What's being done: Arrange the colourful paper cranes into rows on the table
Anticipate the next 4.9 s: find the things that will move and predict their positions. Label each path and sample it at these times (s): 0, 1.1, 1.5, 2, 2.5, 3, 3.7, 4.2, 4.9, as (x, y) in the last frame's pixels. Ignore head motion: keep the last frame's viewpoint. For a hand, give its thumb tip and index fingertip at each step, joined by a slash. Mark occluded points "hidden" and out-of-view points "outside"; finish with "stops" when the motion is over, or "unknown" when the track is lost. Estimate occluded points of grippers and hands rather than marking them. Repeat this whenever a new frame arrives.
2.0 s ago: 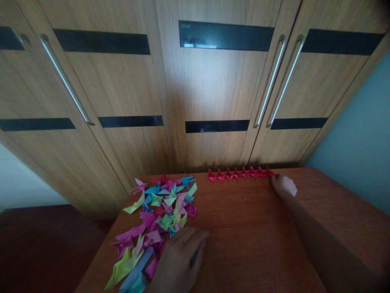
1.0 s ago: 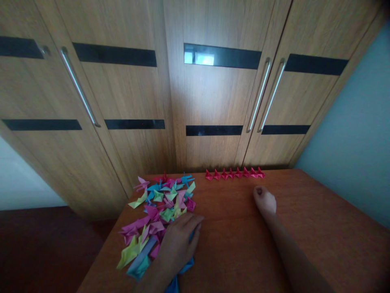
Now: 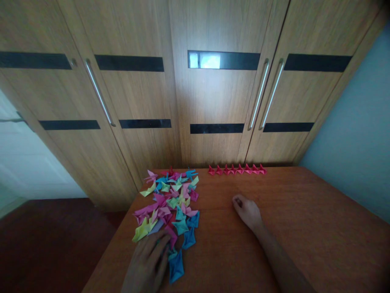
light teal origami piece: (180, 226) (182, 232) (184, 235) (182, 231) (205, 199) (216, 207) (215, 185) (211, 176) (211, 176)
left hand: (166, 251)/(170, 237) (176, 241)/(181, 231) (177, 244)/(183, 232) (175, 240)/(180, 230) (198, 203)/(206, 195) (208, 209)/(217, 204) (200, 211)/(207, 206) (200, 213)/(208, 208) (197, 208)/(204, 202)
right hand: (236, 202)/(233, 202) (236, 202)/(233, 203) (236, 202)/(233, 202) (235, 201)/(233, 203) (230, 199)/(228, 201) (219, 208)/(220, 212) (219, 189)/(220, 192) (213, 180)/(215, 181) (214, 186)/(216, 189)

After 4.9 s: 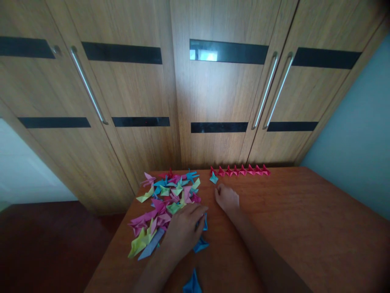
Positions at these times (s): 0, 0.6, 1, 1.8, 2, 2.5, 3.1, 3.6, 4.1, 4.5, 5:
light teal origami piece: hidden hidden hidden (189, 206) (204, 204) (220, 195) (221, 179) stops
left hand: (202, 217)/(210, 210) (181, 221)/(189, 216) (177, 215)/(184, 215) (179, 207)/(185, 204) (194, 205)/(200, 201) (194, 209)/(201, 202) (199, 214)/(206, 210) (200, 216)/(207, 211) (181, 207)/(188, 204) (182, 223)/(190, 226) (181, 223)/(187, 224)
right hand: (217, 189)/(219, 192) (225, 206)/(224, 210) (224, 206)/(224, 210) (224, 207)/(224, 210) (220, 208)/(217, 209) (225, 199)/(225, 202) (224, 182)/(226, 183) (222, 181)/(224, 182) (230, 194)/(231, 196) (234, 201)/(233, 204) (234, 201)/(233, 204)

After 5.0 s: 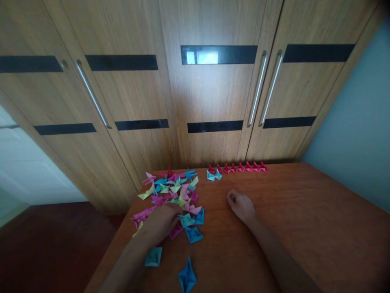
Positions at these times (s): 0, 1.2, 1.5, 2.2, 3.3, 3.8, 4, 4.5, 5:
light teal origami piece: (186, 220) (228, 175) stops
light teal origami piece: (154, 257) (154, 257) (154, 257) hidden hidden hidden hidden (197, 255) (227, 188)
left hand: (178, 217)/(183, 218) (226, 177)/(227, 178) (225, 176)/(226, 178) (223, 180)/(226, 181) unknown

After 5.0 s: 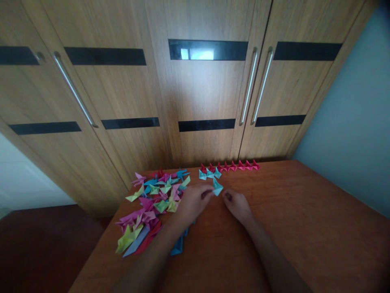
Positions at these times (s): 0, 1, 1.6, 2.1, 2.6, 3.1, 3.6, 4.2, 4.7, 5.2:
light teal origami piece: (217, 188) hidden (225, 174) stops
light teal origami piece: hidden hidden hidden (171, 182) (171, 182) (171, 182) (180, 182) (190, 181) (207, 191) (208, 198)
left hand: (213, 195)/(216, 193) (229, 179)/(227, 173) (217, 182)/(220, 178) (150, 204)/(153, 201) (161, 214)/(166, 205) (171, 201)/(177, 195) unknown
right hand: (226, 196)/(224, 198) (230, 195)/(228, 196) (228, 196)/(227, 198) (229, 197)/(227, 199) (219, 201)/(217, 203) (198, 213)/(188, 208) (203, 210)/(195, 207) (206, 205)/(199, 201) (213, 192)/(211, 189) (224, 185)/(223, 186)

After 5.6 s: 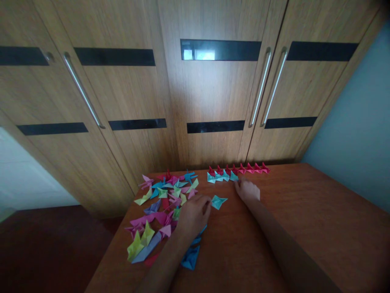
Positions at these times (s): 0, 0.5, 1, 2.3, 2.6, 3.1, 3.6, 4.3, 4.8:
light teal origami piece: (218, 202) (217, 202) (221, 208) (228, 216) (235, 197) (242, 176) stops
left hand: (209, 204)/(212, 205) (207, 204)/(211, 204) (212, 209)/(215, 210) (204, 217)/(209, 215) (195, 226)/(202, 223) (196, 229)/(203, 229) (202, 235)/(208, 237) (172, 214)/(177, 206) (187, 274)/(192, 258)
right hand: (236, 182)/(240, 184) (236, 181)/(238, 182) (243, 194)/(244, 197) (230, 226)/(229, 222) (243, 202)/(241, 203) (246, 179)/(247, 180) (245, 179)/(246, 178) (221, 207)/(218, 204) (203, 234)/(201, 229)

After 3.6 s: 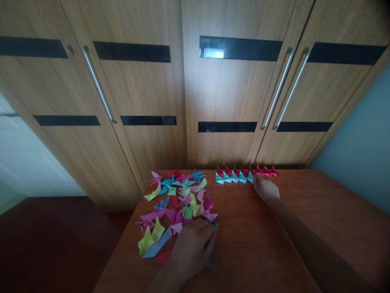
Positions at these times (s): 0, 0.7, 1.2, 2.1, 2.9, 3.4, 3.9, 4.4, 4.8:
blue origami piece: hidden (210, 228) (207, 226) (216, 224) (225, 207) (269, 185) (262, 179) stops
left hand: (214, 234)/(219, 237) (184, 211)/(188, 204) (199, 272)/(203, 257) (199, 242)/(205, 236) (211, 260)/(214, 262) (208, 255)/(215, 254) (210, 256)/(215, 254) (211, 256)/(215, 254) (205, 254)/(214, 251)
right hand: (255, 181)/(255, 180) (231, 208)/(227, 204) (214, 233)/(211, 229) (222, 224)/(216, 222) (233, 210)/(230, 210) (274, 189)/(272, 187) (268, 183)/(266, 182) (264, 181)/(262, 178) (264, 184)/(262, 179)

